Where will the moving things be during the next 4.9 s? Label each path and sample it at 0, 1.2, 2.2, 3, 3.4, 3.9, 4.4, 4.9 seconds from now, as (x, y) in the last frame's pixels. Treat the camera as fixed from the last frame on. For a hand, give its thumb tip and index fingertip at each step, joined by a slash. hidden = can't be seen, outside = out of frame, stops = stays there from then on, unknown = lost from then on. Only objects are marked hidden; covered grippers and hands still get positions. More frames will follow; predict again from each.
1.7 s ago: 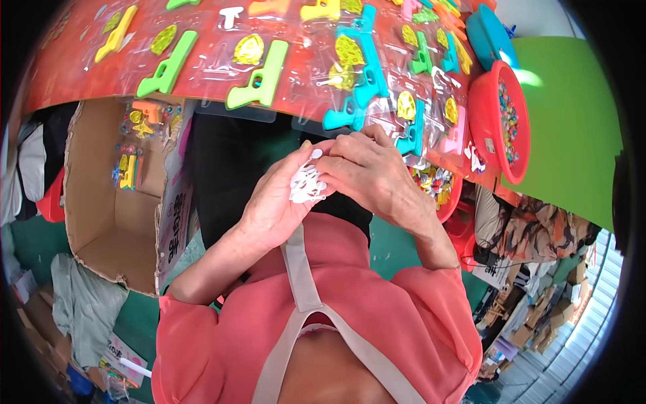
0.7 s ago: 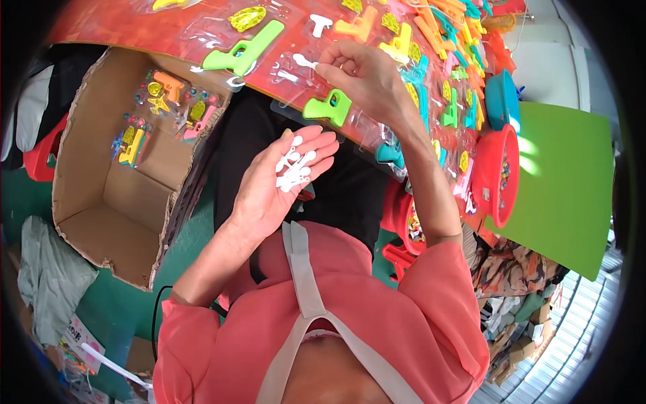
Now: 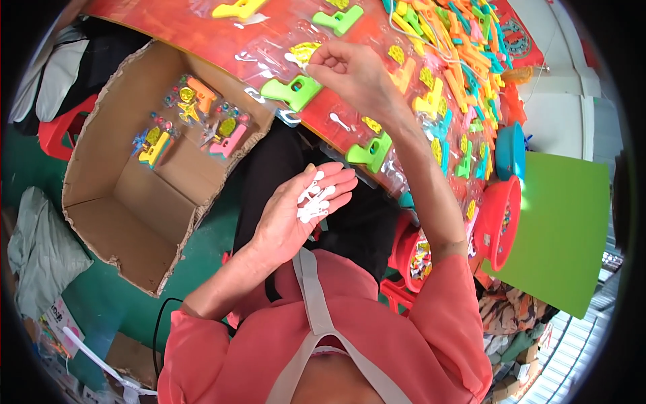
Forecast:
bunch of small white plastic pieces: (315, 200) (280, 175) (330, 199) (332, 195) (332, 169) (330, 141) (337, 153) (357, 151)
small white plastic spoon: (294, 59) (264, 59) stops
left hand: (311, 164)/(338, 166) (271, 138)/(302, 134) (326, 156)/(357, 160) (322, 150)/(355, 156) (324, 120)/(351, 127) (328, 95)/(357, 105) (329, 111)/(352, 111) (355, 107)/(374, 121)
right hand: (312, 70)/(317, 70) outside (393, 139)/(393, 133) (359, 198)/(356, 180) (365, 164)/(352, 152) (384, 56)/(385, 52) (364, 145)/(357, 130) (394, 142)/(384, 126)

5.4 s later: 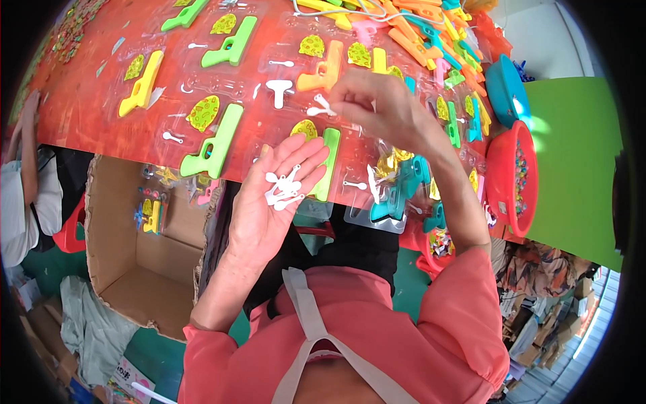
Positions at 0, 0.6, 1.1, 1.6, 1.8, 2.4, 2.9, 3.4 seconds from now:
bunch of small white plastic pieces: (284, 189) (295, 185) (283, 194) (272, 215) (273, 219) (348, 252) (380, 257) (265, 224)
small white plastic spoon: (319, 111) (316, 145) hidden hidden hidden hidden hidden hidden
small white plastic spoon: (322, 101) (310, 135) (304, 161) (286, 181) (291, 187) (389, 238) (421, 246) (250, 195)
left hand: (265, 144)/(305, 139) (297, 147)/(310, 137) (288, 154)/(299, 148) (275, 174)/(290, 169) (270, 180)/(283, 173) (357, 221)/(366, 216) (396, 228)/(403, 225) (255, 180)/(269, 166)
right hand: (339, 108)/(344, 105) (331, 141)/(333, 137) (352, 70)/(355, 68) (291, 99)/(279, 94) (284, 90)/(279, 80) (482, 214)/(482, 211) (476, 216)/(478, 210) (298, 191)/(277, 175)

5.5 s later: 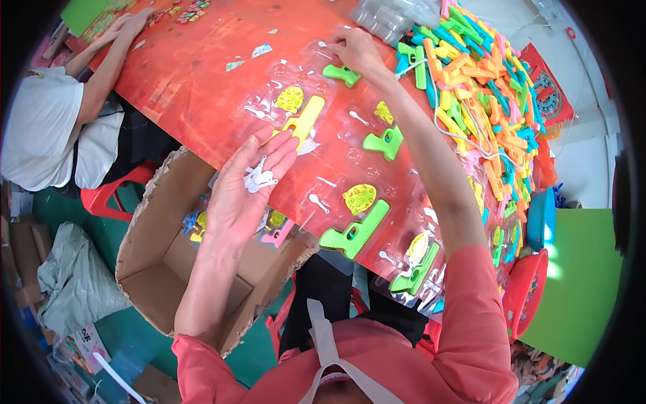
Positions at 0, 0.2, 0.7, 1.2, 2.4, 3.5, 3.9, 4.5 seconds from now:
bunch of small white plastic pieces: (259, 178) (254, 190) (350, 228) (425, 256) (433, 247) hidden hidden hidden
clear tray with yellow toy gun: (475, 206) (475, 206) (475, 206) (475, 206) (461, 200) (364, 117) stops
left hand: (250, 137)/(271, 134) (244, 147)/(265, 141) (390, 261)/(399, 262) (442, 229)/(446, 239) (450, 226)/(450, 228) (368, 213)/(374, 206) (423, 318)/(423, 319) (432, 312)/(433, 314)
right hand: (328, 47)/(328, 44) (361, 20)/(357, 15) (503, 178)/(501, 173) (460, 250)/(460, 238) (471, 164)/(471, 156) (483, 146)/(478, 135) (473, 242)/(471, 240) (477, 247)/(476, 250)

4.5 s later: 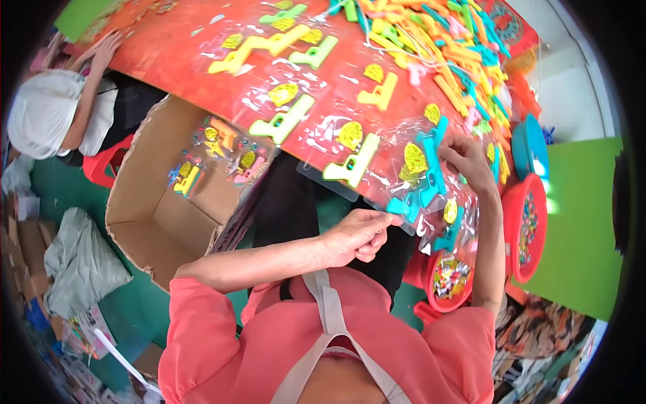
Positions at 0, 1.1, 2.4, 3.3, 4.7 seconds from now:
bunch of small white plastic pieces: hidden (303, 232) (345, 198) (328, 199) (361, 252)
clear tray with teal toy gun: (431, 170) (295, 94) stops
left hand: (392, 216)/(400, 226) (318, 206)/(333, 202) (344, 167)/(361, 162) (343, 166)/(360, 162) (383, 239)/(385, 241)
right hand: (440, 148)/(441, 154) (310, 69)/(311, 77) (363, 223)/(371, 214) (480, 170)/(482, 163) (468, 238)/(472, 232)

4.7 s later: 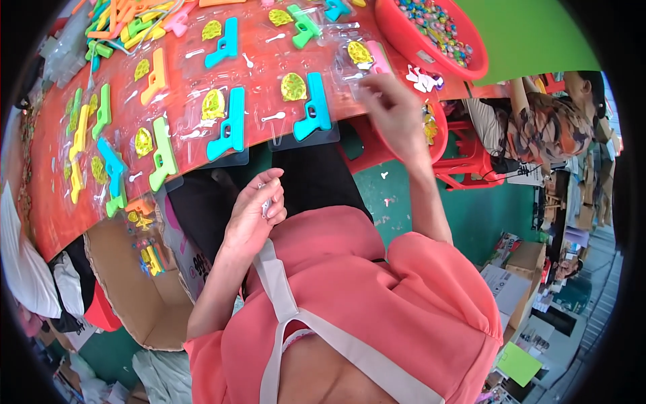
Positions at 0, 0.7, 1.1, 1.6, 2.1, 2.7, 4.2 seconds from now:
bunch of small white plastic pieces: (266, 206) (301, 188) (298, 178) (292, 139) (303, 128) (303, 116) (297, 108)
clear tray with pink toy gun: (378, 61) (374, 72) (337, 77) (329, 71) stops
left hand: (273, 178)/(283, 174) (308, 157)/(321, 156) (289, 143)/(315, 143) (255, 102)/(305, 96) (275, 99)/(310, 95) (293, 85)/(318, 83) (275, 75)/(310, 72)
right hand: (361, 94)/(363, 84) (397, 86)/(391, 80) (366, 90)/(357, 81) (356, 94)/(360, 78) (326, 123)/(328, 112) (359, 60)/(358, 52) outside

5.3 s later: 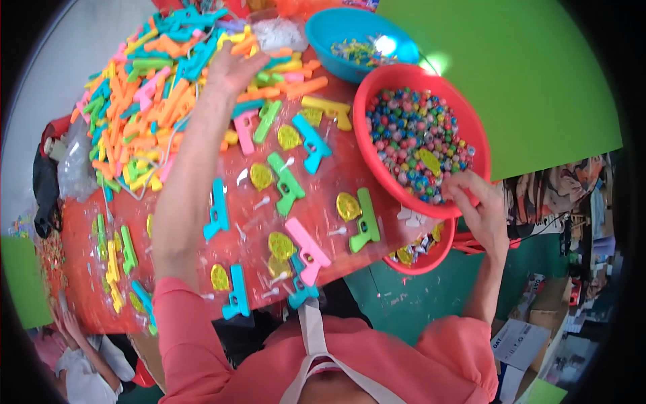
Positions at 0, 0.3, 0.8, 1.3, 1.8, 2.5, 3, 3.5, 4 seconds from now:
clear tray with pink toy gun: (308, 249) (308, 249) (308, 249) (306, 254) (308, 270) (313, 274) stops
yellow toy badge: (430, 162) (430, 162) (430, 162) (430, 162) (430, 162) (430, 162) (470, 156) hidden hidden
left hand: (228, 36)/(252, 45) (170, 98)/(174, 86) (213, 329)/(228, 318) (274, 333)/(285, 324) (281, 325)/(291, 317) (325, 320)/(334, 310) (337, 316)/(345, 306) (357, 282)/(362, 270) (408, 163)/(409, 140)
right hand: (454, 190)/(452, 182) (425, 192)/(421, 183) (368, 242)/(368, 231) (335, 239)/(338, 231) (333, 260)/(334, 257) (441, 149)/(445, 139) (458, 156)/(459, 141) (482, 179)/(485, 167) (428, 139)/(425, 125)

